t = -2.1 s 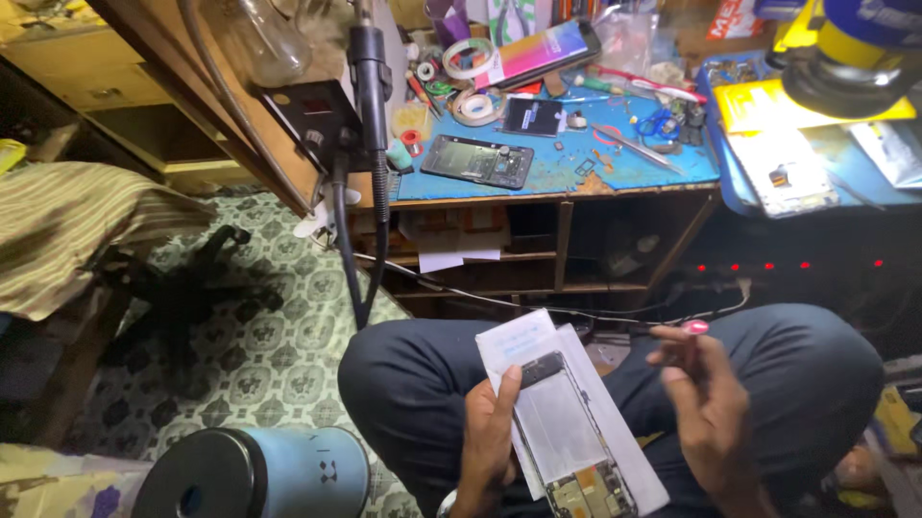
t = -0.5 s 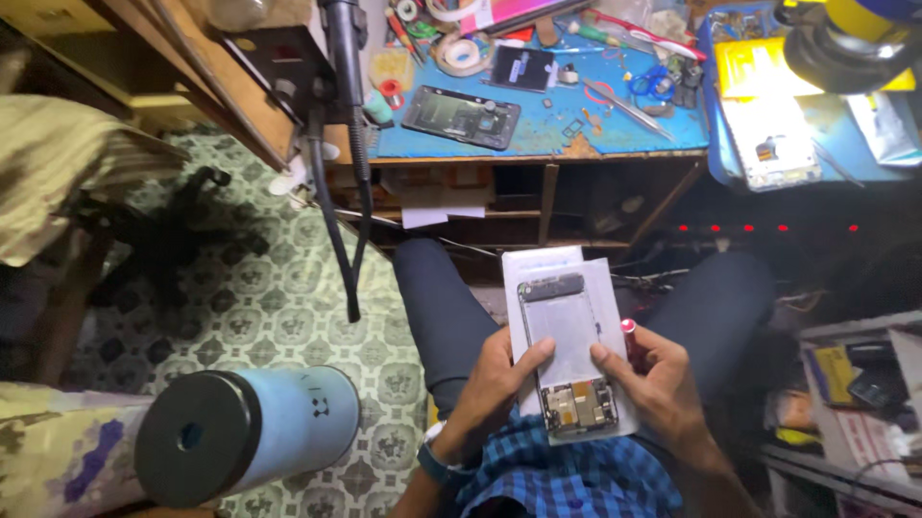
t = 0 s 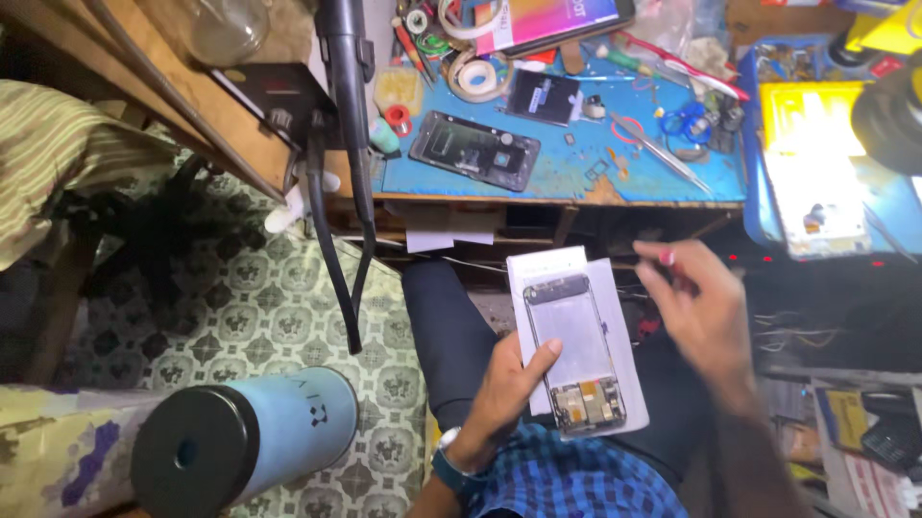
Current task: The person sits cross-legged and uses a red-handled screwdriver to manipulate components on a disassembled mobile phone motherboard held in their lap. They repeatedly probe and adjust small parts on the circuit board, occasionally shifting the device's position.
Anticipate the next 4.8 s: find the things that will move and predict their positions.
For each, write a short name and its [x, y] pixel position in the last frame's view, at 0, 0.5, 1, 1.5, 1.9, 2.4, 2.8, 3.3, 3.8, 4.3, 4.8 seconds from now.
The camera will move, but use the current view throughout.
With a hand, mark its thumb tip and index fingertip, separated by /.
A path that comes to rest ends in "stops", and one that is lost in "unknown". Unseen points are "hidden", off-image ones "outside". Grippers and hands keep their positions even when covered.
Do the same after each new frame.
disassembled phone with white box and paper backing: [575, 350] [549, 288] [539, 284] [541, 288] [547, 303] [561, 306] [564, 308] [568, 318] stops
red-handled screwdriver: [670, 265] [642, 155] [588, 145] [572, 153] [611, 209] [594, 293] [600, 296] [603, 295] [658, 263] [634, 272] [631, 271]
left hand: [556, 343]/[564, 332] [533, 282]/[530, 256] [526, 279]/[530, 259] [527, 286]/[529, 266] [528, 285]/[538, 279] [549, 295]/[549, 284] [554, 297]/[552, 285] [557, 304]/[559, 296] [548, 299]/[552, 290] [554, 301]/[554, 289] [556, 302]/[555, 292]
right hand: [647, 269]/[646, 248] [591, 135]/[602, 124] [582, 152]/[581, 139] [577, 153]/[580, 137] [600, 198]/[606, 194] [574, 276]/[574, 266] [574, 281]/[577, 264] [574, 281]/[584, 268] [625, 264]/[656, 237] [609, 279]/[680, 260] [605, 279]/[671, 256]

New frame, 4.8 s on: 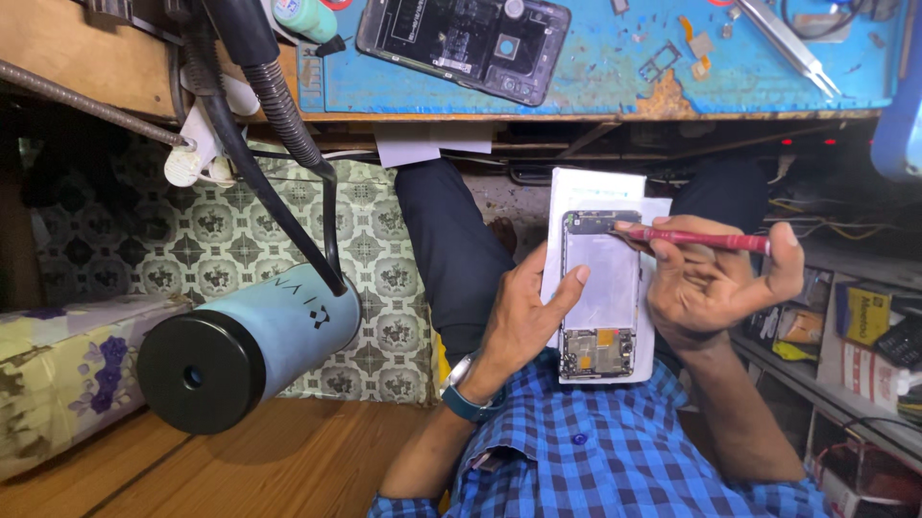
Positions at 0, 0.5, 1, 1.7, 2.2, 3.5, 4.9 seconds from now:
disassembled phone with white box and paper backing: [599, 288] [599, 288] [600, 311] [603, 319] [600, 320] [589, 295] [564, 317]
red-handled screwdriver: [699, 237] [690, 246] [652, 244] [652, 244] [649, 247] [665, 225] [633, 43]
left hand: [586, 272]/[585, 247] [587, 274]/[579, 257] [582, 284]/[588, 263] [586, 287]/[596, 268] [581, 288]/[592, 265] [563, 265]/[582, 252] [523, 256]/[549, 248]
right hand: [658, 239]/[769, 228] [652, 242]/[758, 242] [610, 258]/[669, 219] [618, 259]/[689, 202] [616, 264]/[681, 225] [624, 237]/[611, 227] [614, 65]/[638, 48]

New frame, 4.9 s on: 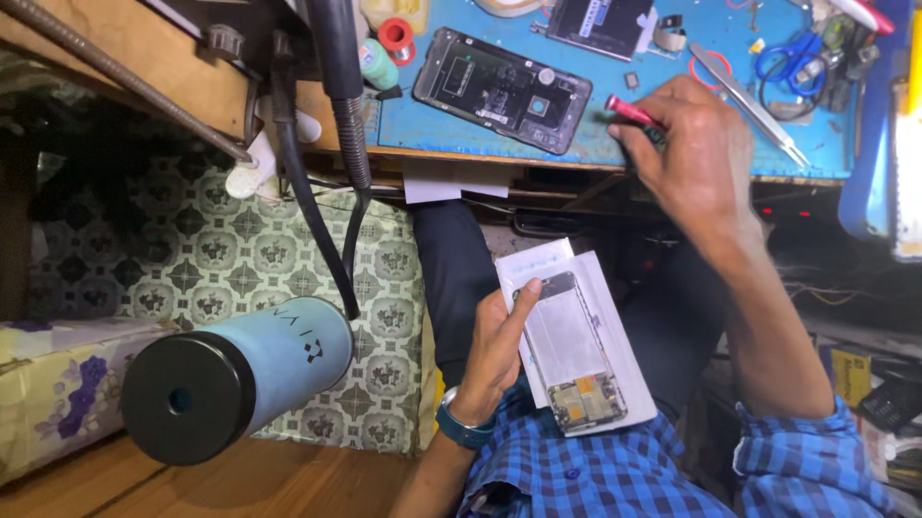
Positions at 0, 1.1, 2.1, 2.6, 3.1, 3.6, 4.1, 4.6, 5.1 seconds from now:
disassembled phone with white box and paper backing: [569, 344] [571, 338] [587, 339] [582, 329] [574, 310] [576, 320] [577, 306] [578, 320] [579, 327]
red-handled screwdriver: [634, 114] [678, 234] [642, 285] [655, 291] [627, 309] [632, 295] [641, 288] [642, 286] [649, 260]
left hand: [534, 285]/[555, 281] [537, 284]/[553, 277] [559, 292]/[567, 291] [565, 303]/[565, 303] [576, 311]/[562, 310] [568, 300]/[561, 297] [582, 320]/[568, 308] [572, 304]/[562, 300] [567, 296]/[565, 287]
right hand: [618, 129]/[637, 118] [654, 233]/[662, 228] [601, 281]/[604, 272] [608, 284]/[612, 276] [603, 287]/[609, 279] [603, 280]/[607, 277] [607, 283]/[609, 279] [608, 278]/[609, 276] [610, 277]/[611, 258]

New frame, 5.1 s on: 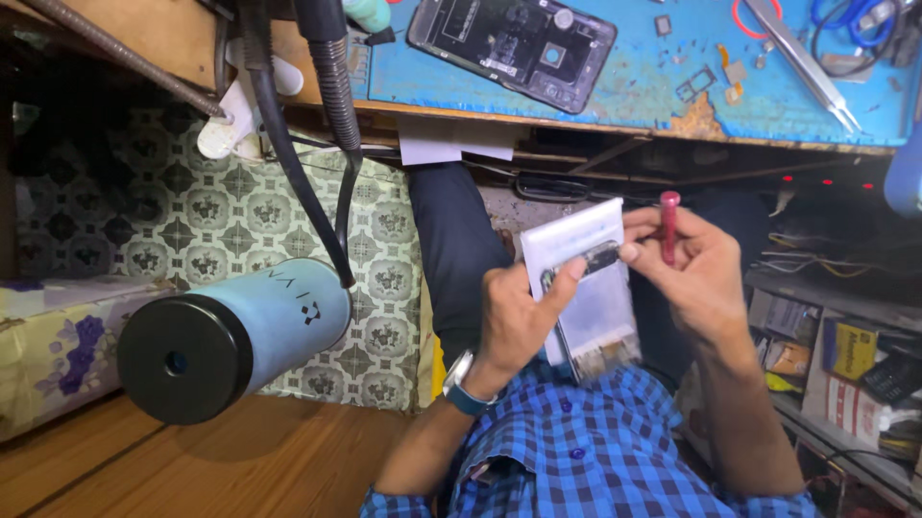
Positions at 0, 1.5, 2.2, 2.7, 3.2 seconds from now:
disassembled phone with white box and paper backing: [588, 301] [600, 318] [603, 320] [612, 344] [616, 353]
red-handled screwdriver: [670, 230] [699, 236] [691, 252] [655, 262] [660, 270]
left hand: [578, 268]/[575, 257] [575, 261]/[583, 255] [580, 263]/[586, 263] [586, 272]/[592, 271] [589, 281]/[601, 285]
right hand: [625, 248]/[627, 227] [665, 235]/[777, 225] [660, 248]/[751, 249] [630, 273]/[684, 238] [633, 290]/[704, 264]

